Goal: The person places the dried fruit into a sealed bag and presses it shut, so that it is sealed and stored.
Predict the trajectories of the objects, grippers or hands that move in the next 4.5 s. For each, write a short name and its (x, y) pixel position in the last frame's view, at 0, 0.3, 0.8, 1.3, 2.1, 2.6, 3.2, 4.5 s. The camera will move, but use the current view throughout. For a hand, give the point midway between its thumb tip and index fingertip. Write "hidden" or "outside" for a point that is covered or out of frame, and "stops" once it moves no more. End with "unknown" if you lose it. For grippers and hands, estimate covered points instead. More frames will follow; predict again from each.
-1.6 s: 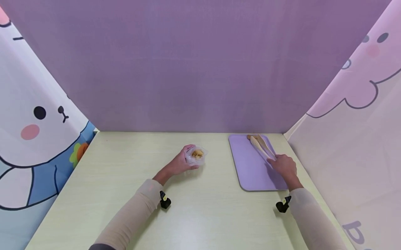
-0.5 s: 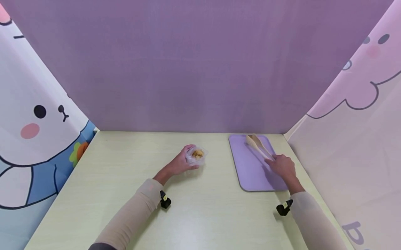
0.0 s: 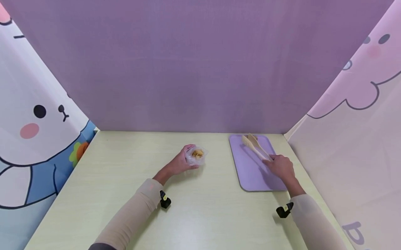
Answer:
wooden tongs: (256, 148) (255, 147) (252, 146) (244, 146) (231, 149) (223, 152) (215, 153) (237, 145)
dried fruit piece: hidden hidden hidden (232, 138) (216, 142) (207, 145) hidden hidden
right hand: (265, 157) (264, 158) (261, 157) (255, 157) (243, 159) (236, 161) (229, 161) (246, 155)

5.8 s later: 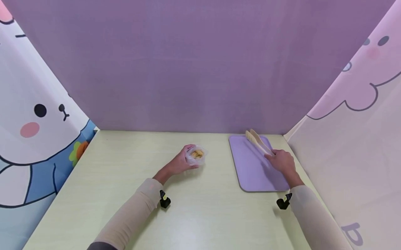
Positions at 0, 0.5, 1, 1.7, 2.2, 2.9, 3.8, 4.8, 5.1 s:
wooden tongs: (259, 142) (259, 144) (259, 144) (259, 145) (259, 145) (255, 150) (250, 152) (240, 152) (236, 151)
dried fruit piece: hidden hidden hidden hidden hidden (243, 140) (236, 141) (222, 143) (217, 143)
right hand: (267, 152) (266, 153) (266, 153) (266, 156) (266, 155) (264, 159) (260, 161) (252, 162) (248, 162)

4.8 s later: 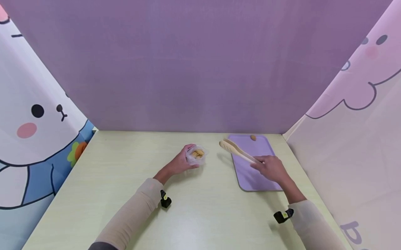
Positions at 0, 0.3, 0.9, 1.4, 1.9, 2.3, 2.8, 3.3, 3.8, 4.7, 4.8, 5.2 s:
wooden tongs: (239, 151) (235, 151) (227, 152) (222, 153) (224, 151) (228, 147) (239, 144) (248, 143) (258, 142) (264, 145) stops
dried fruit piece: (221, 143) (216, 143) (208, 145) (202, 148) (201, 153) hidden hidden hidden hidden hidden hidden hidden
right hand: (251, 161) (247, 161) (241, 161) (236, 160) (236, 159) (241, 157) (250, 154) (257, 152) (266, 152) (271, 155) stops

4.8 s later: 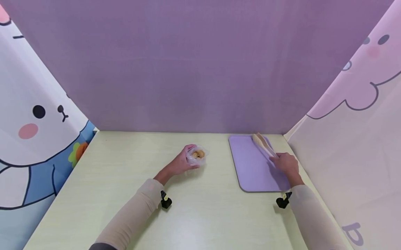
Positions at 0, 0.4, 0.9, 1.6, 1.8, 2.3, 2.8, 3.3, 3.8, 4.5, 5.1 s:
wooden tongs: (265, 145) (264, 146) (264, 146) (263, 147) (261, 148) (258, 149) (253, 148) (247, 148) (238, 151) (225, 154) (220, 155)
dried fruit piece: hidden hidden hidden hidden (251, 138) (246, 139) (240, 137) (232, 138) (219, 142) (204, 147) (199, 150)
right hand: (271, 155) (271, 156) (271, 156) (271, 157) (271, 158) (268, 159) (263, 158) (258, 158) (250, 160) (240, 163) (233, 163)

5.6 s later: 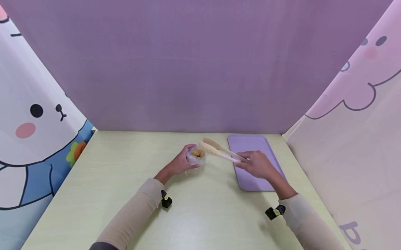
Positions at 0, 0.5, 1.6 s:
wooden tongs: (222, 151) (239, 142) (274, 146)
right hand: (234, 160) (248, 154) (280, 157)

